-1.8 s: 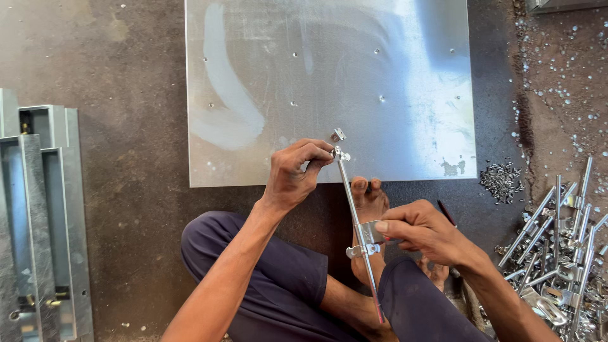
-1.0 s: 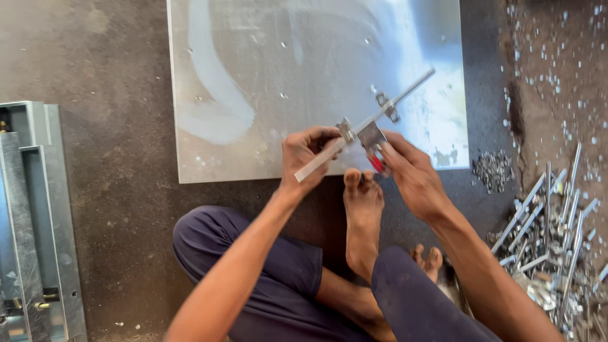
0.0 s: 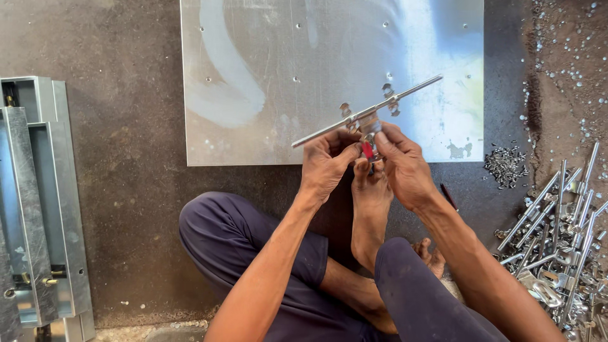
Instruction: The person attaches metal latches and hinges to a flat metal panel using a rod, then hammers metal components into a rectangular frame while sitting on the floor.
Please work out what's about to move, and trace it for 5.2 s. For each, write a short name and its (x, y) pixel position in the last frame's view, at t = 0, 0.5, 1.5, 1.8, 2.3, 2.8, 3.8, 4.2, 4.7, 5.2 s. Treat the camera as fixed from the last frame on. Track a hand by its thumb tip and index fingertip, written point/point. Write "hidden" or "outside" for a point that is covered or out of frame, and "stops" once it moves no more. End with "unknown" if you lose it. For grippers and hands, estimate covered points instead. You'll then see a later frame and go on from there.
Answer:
steel latch rod with hasp: (368, 114) (347, 144) (345, 144) (345, 144) (343, 144) (356, 148) (344, 145) stops
small winged metal guide bracket: (390, 100) (349, 123) (346, 123) (346, 89) (345, 93) stops
dark red marker pen: (449, 198) (449, 198) hidden hidden hidden (463, 207) (355, 160) (348, 160) (335, 159) (361, 136)
left hand: (360, 144)/(361, 138) (327, 165)/(330, 147) (346, 116)/(332, 103) (349, 83)/(332, 71) (348, 88)/(334, 75) (353, 150)/(342, 70) (342, 152)/(339, 82) stops
right hand: (384, 138)/(370, 127) (369, 150)/(363, 142) (366, 159)/(358, 137) (375, 152)/(360, 134) (373, 154)/(362, 134) (457, 214)/(463, 200) (352, 167)/(352, 154) (345, 163)/(345, 156) (335, 167)/(333, 151) (352, 131)/(353, 126)

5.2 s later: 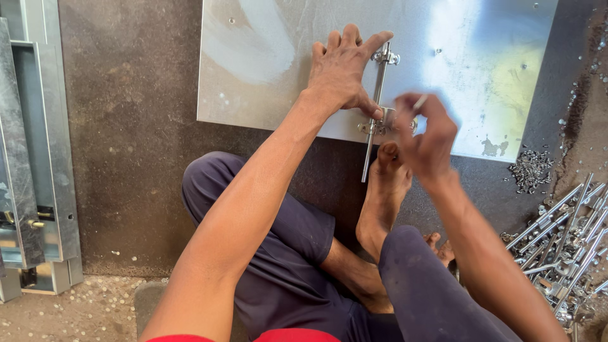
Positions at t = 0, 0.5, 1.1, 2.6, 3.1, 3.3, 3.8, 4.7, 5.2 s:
rectangular sheet metal panel: (376, 28) (376, 28) (376, 28) (376, 28) (376, 28) (376, 28) (376, 28) (393, 10) outside
steel latch rod with hasp: (377, 113) (374, 113) (375, 115) (377, 108) (377, 108) (377, 108) (370, 108) (361, 169) (361, 169)
small square metal latch keeper: hidden hidden hidden (394, 118) (395, 116) (396, 117) (440, 136) stops
dark red marker pen: (413, 107) (407, 54) (390, 54) (408, 134) (415, 121) (412, 117) (418, 140) (525, 114) (525, 114)
left hand: (374, 122)/(389, 38) (375, 121)/(389, 40) (377, 120)/(386, 32) (396, 127)/(400, 113) (396, 129)/(398, 115) (396, 126)/(400, 113) (380, 83)/(394, 45) (349, 107)/(349, 122) (503, 220)/(498, 204)
right hand: (399, 98)/(401, 93) (406, 55)/(407, 52) (387, 57)/(387, 51) (416, 132)/(417, 121) (418, 123)/(420, 116) (416, 118)/(416, 111) (417, 148)/(423, 142) (482, 198)/(483, 190) (517, 249)/(513, 247)

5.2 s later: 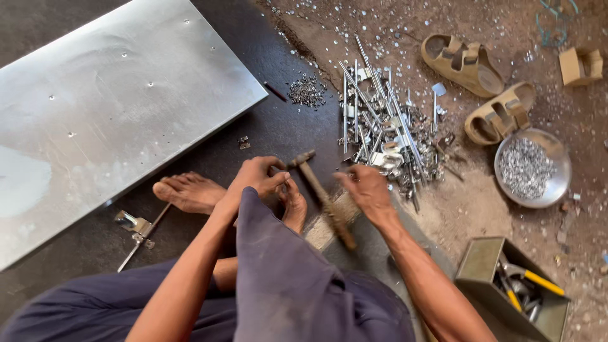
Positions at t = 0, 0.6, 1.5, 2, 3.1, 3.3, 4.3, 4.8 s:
rectangular sheet metal panel: (95, 114) (95, 114) (95, 114) (95, 114) (114, 131) (123, 138) (101, 118) (101, 118)
round-headed steel punch: hidden hidden (371, 183) (343, 177) hidden hidden hidden (243, 172)
left hand: (287, 173)/(283, 166) (296, 170)/(293, 164) (356, 199)/(351, 192) (339, 177)/(340, 172) (49, 237)/(65, 237) (58, 232)/(72, 228) (156, 213)/(164, 212) (242, 177)/(245, 168)
right hand: (340, 178)/(345, 178) (353, 190)/(367, 194) (373, 188)/(375, 174) (344, 178)/(352, 188) (229, 125)/(234, 126) (242, 131)/(246, 130) (253, 150)/(263, 131) (258, 139)/(255, 125)

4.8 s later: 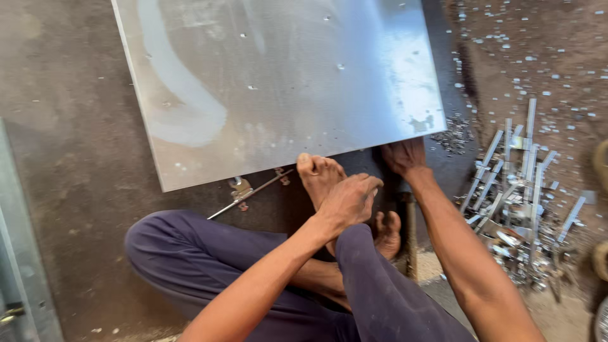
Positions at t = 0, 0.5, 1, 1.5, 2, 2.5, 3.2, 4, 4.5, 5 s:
wooden-handled ball-peen hammer: (409, 233) (409, 233) (406, 233) (415, 214) (386, 181) (387, 179) (383, 193) (378, 182) (400, 174) (404, 190)
round-headed steel punch: (376, 186) (365, 183) (361, 157) (295, 135) (300, 141) (297, 144) (305, 148) (302, 149) (319, 146) (325, 146)
left hand: (374, 192)/(379, 182) (372, 185)/(368, 189) (368, 167)/(372, 164) (294, 143)/(295, 133) (298, 150)/(298, 140) (296, 148)/(297, 136) (304, 158)/(303, 143) (304, 152)/(303, 140) (312, 151)/(314, 135) (320, 151)/(323, 142)
right hand: (380, 142)/(383, 127) (403, 180)/(405, 172) (403, 253)/(420, 248) (403, 221)/(411, 225) (396, 246)/(400, 225) (394, 221)/(398, 219) (394, 229)/(392, 226) (393, 219)/(393, 217) (405, 221)/(404, 208) (403, 230)/(406, 229)

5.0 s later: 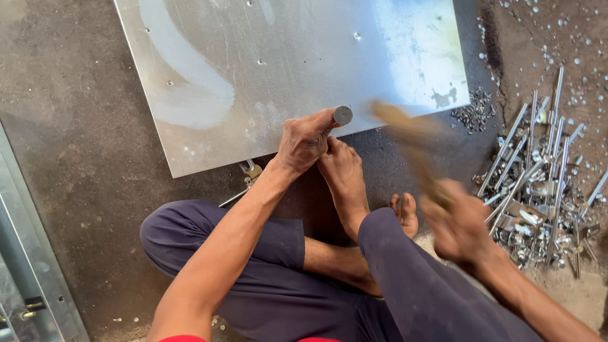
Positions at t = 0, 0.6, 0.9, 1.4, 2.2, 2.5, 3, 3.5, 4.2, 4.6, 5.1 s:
rectangular sheet metal panel: (292, 38) (292, 38) (292, 38) (292, 38) (292, 38) (292, 38) (292, 38) (303, 41) (234, 65) stops
wooden-handled ball-peen hammer: (423, 161) (416, 158) (397, 142) (421, 138) (427, 152) (424, 155) (418, 151) (481, 55) (353, 124) (352, 121) (340, 116)
round-headed steel punch: (341, 118) (324, 95) (336, 58) (354, 88) (348, 91) (357, 100) (359, 104) (150, 103) (214, 78) (273, 61) (270, 55)
left hand: (335, 123)/(340, 113) (326, 94)/(329, 87) (338, 67)/(336, 53) (351, 98)/(356, 82) (346, 100)/(352, 85) (356, 112)/(360, 94) (355, 108)/(360, 98) (173, 95)/(175, 94) (235, 84)/(233, 77) (279, 65)/(281, 60) (280, 61)/(282, 52)
right hand: (425, 202)/(428, 201) (422, 196)/(424, 203) (405, 172)/(410, 185) (433, 183)/(436, 200) (433, 191)/(435, 204) (438, 195)/(440, 209) (436, 186)/(427, 191) (448, 103)/(473, 108) (360, 158)/(365, 145) (356, 155)/(361, 141) (355, 150)/(359, 135)

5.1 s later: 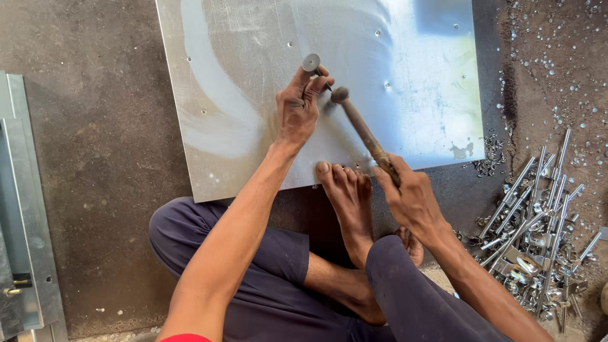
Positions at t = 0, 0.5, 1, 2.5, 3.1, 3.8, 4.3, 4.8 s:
steel latch rod with hasp: (309, 179) (309, 179) (309, 179) (309, 179) (283, 212) (288, 202) (280, 208) (290, 214)
small winged metal guide bracket: (322, 185) (322, 185) (322, 185) (322, 185) (322, 185) (322, 185) (302, 177) (365, 154)
wooden-handled ball-peen hammer: (367, 138) (485, 104) (392, 132) (423, 223) (423, 223) (423, 223) (423, 223) hidden
round-headed steel punch: (318, 72) (340, 87) (343, 90) hidden (327, 255) (327, 255) (327, 255) hidden
left hand: (324, 79)/(327, 70) (335, 96)/(338, 85) (335, 95)/(338, 87) (307, 217)/(301, 205) (293, 232)/(287, 198) (265, 204)/(267, 185) (309, 194)/(305, 186) (368, 175)/(370, 159)
right hand: (382, 173)/(385, 159) (451, 171)/(448, 155) (411, 171)/(413, 159) (442, 229)/(453, 216) (473, 168)/(473, 156) (505, 139)/(510, 140) (484, 134)/(486, 132) (377, 172)/(378, 165)

